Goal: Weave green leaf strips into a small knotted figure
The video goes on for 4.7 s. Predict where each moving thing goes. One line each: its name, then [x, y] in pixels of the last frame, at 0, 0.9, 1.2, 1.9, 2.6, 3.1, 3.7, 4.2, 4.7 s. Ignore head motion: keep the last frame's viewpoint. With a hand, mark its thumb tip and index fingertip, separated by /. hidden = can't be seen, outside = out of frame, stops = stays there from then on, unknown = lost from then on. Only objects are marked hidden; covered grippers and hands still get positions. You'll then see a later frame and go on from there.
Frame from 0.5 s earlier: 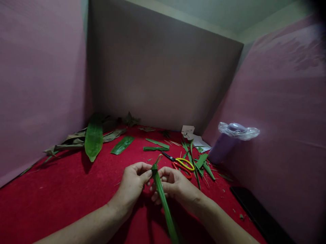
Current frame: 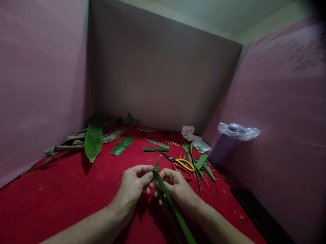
left hand: [157, 172]/[155, 170] [160, 173]/[157, 176] [160, 176]/[157, 176] [157, 175]/[156, 175] [157, 167]/[158, 178] [161, 174]/[156, 179] [156, 169]/[153, 175] [158, 172]/[154, 180] [158, 174]/[154, 180]
right hand: [156, 177]/[159, 182] [155, 177]/[159, 183] [156, 178]/[160, 184] [159, 175]/[158, 187] [160, 175]/[165, 183] [163, 172]/[164, 184] [161, 176]/[158, 185] [157, 181]/[165, 187] [156, 185]/[165, 189]

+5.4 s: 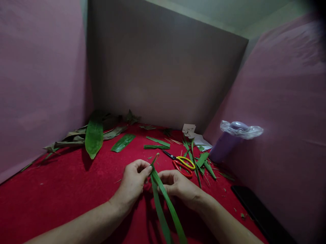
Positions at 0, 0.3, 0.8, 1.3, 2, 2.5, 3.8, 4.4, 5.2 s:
left hand: [154, 165]/[151, 170] [157, 168]/[154, 174] [158, 168]/[154, 175] [156, 165]/[153, 171] [155, 166]/[154, 169] [156, 168]/[156, 172] [164, 177]/[160, 175] [160, 173]/[157, 174] [160, 175]/[158, 178]
right hand: [157, 189]/[152, 185] [156, 184]/[152, 185] [156, 180]/[157, 186] [160, 169]/[161, 179] [158, 176]/[162, 179] [160, 173]/[165, 179] [165, 170]/[168, 180] [165, 171]/[166, 177] [163, 169]/[165, 168]

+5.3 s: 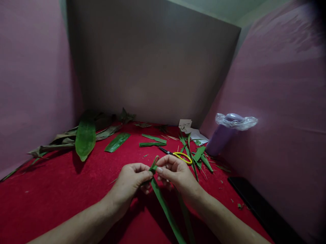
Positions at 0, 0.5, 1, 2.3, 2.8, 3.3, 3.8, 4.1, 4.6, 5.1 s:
right hand: [156, 168]/[159, 166] [157, 170]/[155, 167] [154, 169]/[160, 171] [156, 170]/[161, 173] [161, 165]/[158, 166] [162, 166]/[159, 163] [161, 163]/[162, 164] [155, 176]/[153, 167] [158, 174]/[157, 177] [157, 166]/[158, 179]

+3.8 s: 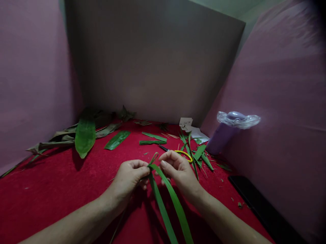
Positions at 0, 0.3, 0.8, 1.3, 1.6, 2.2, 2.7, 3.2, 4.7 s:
right hand: [161, 161]/[161, 162] [155, 174]/[152, 165] [157, 172]/[157, 175] [157, 164]/[157, 177] [158, 162]/[158, 172] [165, 166]/[160, 163] [164, 165]/[156, 164] [161, 167]/[157, 168] [162, 171]/[162, 175]

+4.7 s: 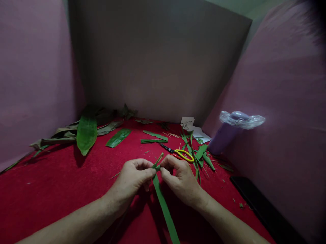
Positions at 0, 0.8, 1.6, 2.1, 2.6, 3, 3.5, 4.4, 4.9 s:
right hand: [163, 170]/[163, 174] [162, 167]/[161, 172] [160, 166]/[162, 174] [161, 167]/[163, 174] [160, 166]/[163, 175] [161, 166]/[159, 167] stops

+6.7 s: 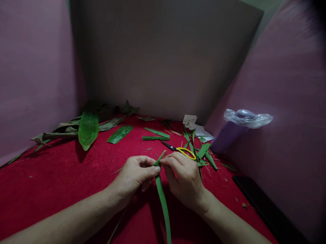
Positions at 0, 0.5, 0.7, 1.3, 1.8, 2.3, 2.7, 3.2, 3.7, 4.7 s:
split green leaf strip with woven knot: [157, 165] [158, 167] [159, 167] [149, 156] [150, 155] [155, 163] [157, 163] [157, 164] [157, 164] [155, 161]
left hand: [162, 167]/[158, 170] [163, 169]/[158, 172] [163, 168]/[158, 173] [150, 154]/[148, 160] [152, 154]/[150, 160] [160, 160]/[155, 165] [162, 163]/[158, 167] [162, 163]/[158, 168] [162, 163]/[158, 167] [157, 156]/[154, 165]
right hand: [166, 164]/[160, 165] [164, 165]/[161, 167] [164, 166]/[161, 168] [165, 158]/[161, 166] [158, 168]/[162, 171] [158, 161]/[162, 170] [159, 162]/[162, 170] [159, 161]/[164, 170] [158, 161]/[165, 169] [160, 165]/[160, 160]

